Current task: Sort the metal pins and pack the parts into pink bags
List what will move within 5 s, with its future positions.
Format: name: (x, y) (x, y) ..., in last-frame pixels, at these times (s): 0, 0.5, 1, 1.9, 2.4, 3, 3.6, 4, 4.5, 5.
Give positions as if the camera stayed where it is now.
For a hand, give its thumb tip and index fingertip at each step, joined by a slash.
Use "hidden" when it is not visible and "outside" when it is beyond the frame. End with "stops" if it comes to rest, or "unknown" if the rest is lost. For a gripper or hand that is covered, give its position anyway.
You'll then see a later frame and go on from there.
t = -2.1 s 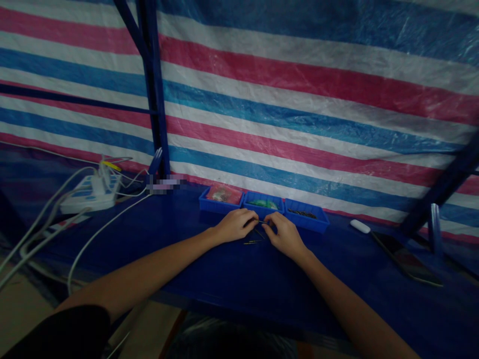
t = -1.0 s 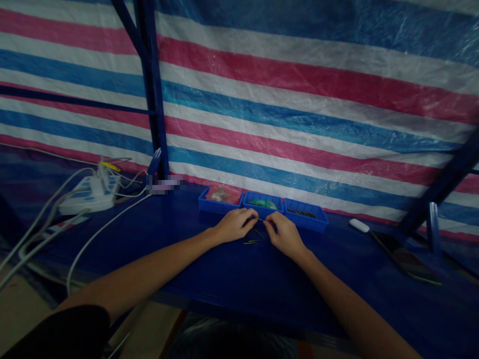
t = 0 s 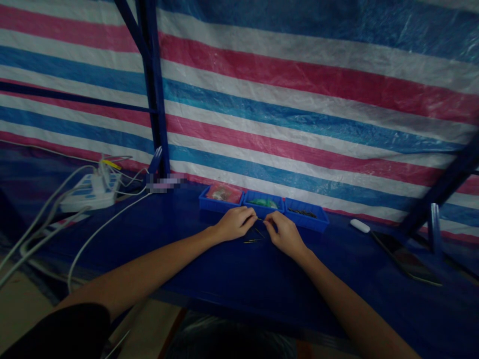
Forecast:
thin metal pin: hidden hidden hidden (258, 232) (261, 224) stops
left hand: (256, 218)/(255, 222) (255, 237)/(260, 220) (260, 240)/(261, 231) (255, 234)/(257, 233) (258, 225)/(257, 228) (258, 224)/(259, 224) stops
right hand: (266, 221)/(265, 224) (312, 201)/(316, 195) (262, 231)/(261, 227) (265, 230)/(264, 234) (266, 225)/(265, 228) (265, 227)/(265, 229) (266, 224)/(265, 226) (266, 221)/(265, 227) (265, 222)/(266, 230) (265, 221)/(269, 232)

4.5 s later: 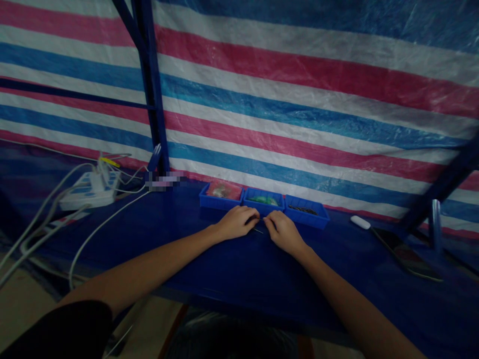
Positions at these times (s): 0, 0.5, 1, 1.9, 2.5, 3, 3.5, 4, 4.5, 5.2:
right hand: (265, 219)/(266, 227) (265, 218)/(269, 229) (270, 214)/(272, 224) (262, 223)/(269, 233) (261, 223)/(267, 233) (264, 218)/(268, 230) (264, 219)/(269, 231) (266, 218)/(270, 229) (266, 220)/(265, 221) (269, 217)/(268, 217)

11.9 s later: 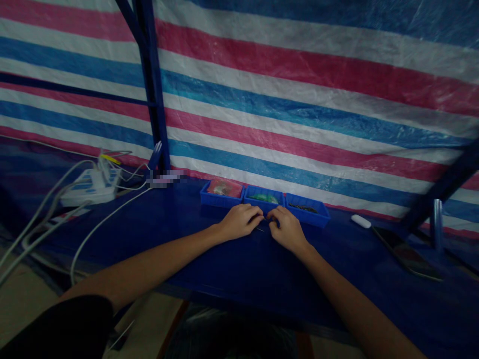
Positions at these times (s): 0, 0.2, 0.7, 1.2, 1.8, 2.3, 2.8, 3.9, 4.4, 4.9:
thin metal pin: (259, 229) (259, 229) (259, 229) (259, 229) (259, 229) (264, 221) stops
left hand: (262, 218)/(262, 218) (262, 218)/(262, 219) (260, 213)/(259, 215) (261, 216)/(259, 216) (254, 227)/(254, 227) (259, 219)/(258, 220) (261, 220)/(260, 221) (260, 218)/(259, 220) stops
right hand: (275, 222)/(267, 221) (274, 223)/(267, 223) (268, 223)/(265, 223) (278, 212)/(275, 215) (308, 203)/(307, 199) (270, 222)/(266, 221) (266, 224)/(264, 228) (268, 224)/(266, 228) (268, 223)/(264, 227) (266, 222)/(264, 224)

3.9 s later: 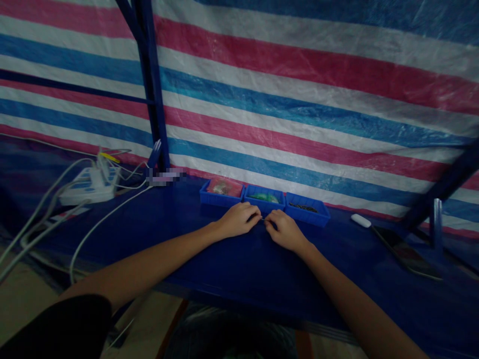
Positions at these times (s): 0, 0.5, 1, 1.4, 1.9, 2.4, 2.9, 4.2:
right hand: (267, 223)/(265, 227) (268, 223)/(264, 226) (266, 221)/(263, 224) (266, 221)/(264, 224) (264, 222)/(263, 226) (264, 222)/(263, 224) (265, 221)/(264, 224) (267, 220)/(262, 216)

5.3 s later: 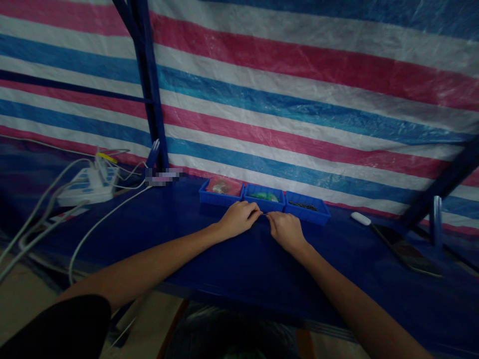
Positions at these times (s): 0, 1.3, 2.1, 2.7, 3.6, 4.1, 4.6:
thin metal pin: hidden (248, 221) (247, 220) (252, 211) (262, 211) stops
left hand: (261, 213)/(259, 215) (245, 219)/(248, 220) (241, 215)/(248, 218) (250, 212)/(253, 211) (261, 213)/(262, 209) stops
right hand: (269, 216)/(267, 220) (305, 200)/(309, 198) (264, 224)/(264, 221) (264, 225)/(263, 221) (265, 218)/(261, 209) (268, 216)/(264, 206) (270, 214)/(267, 207)

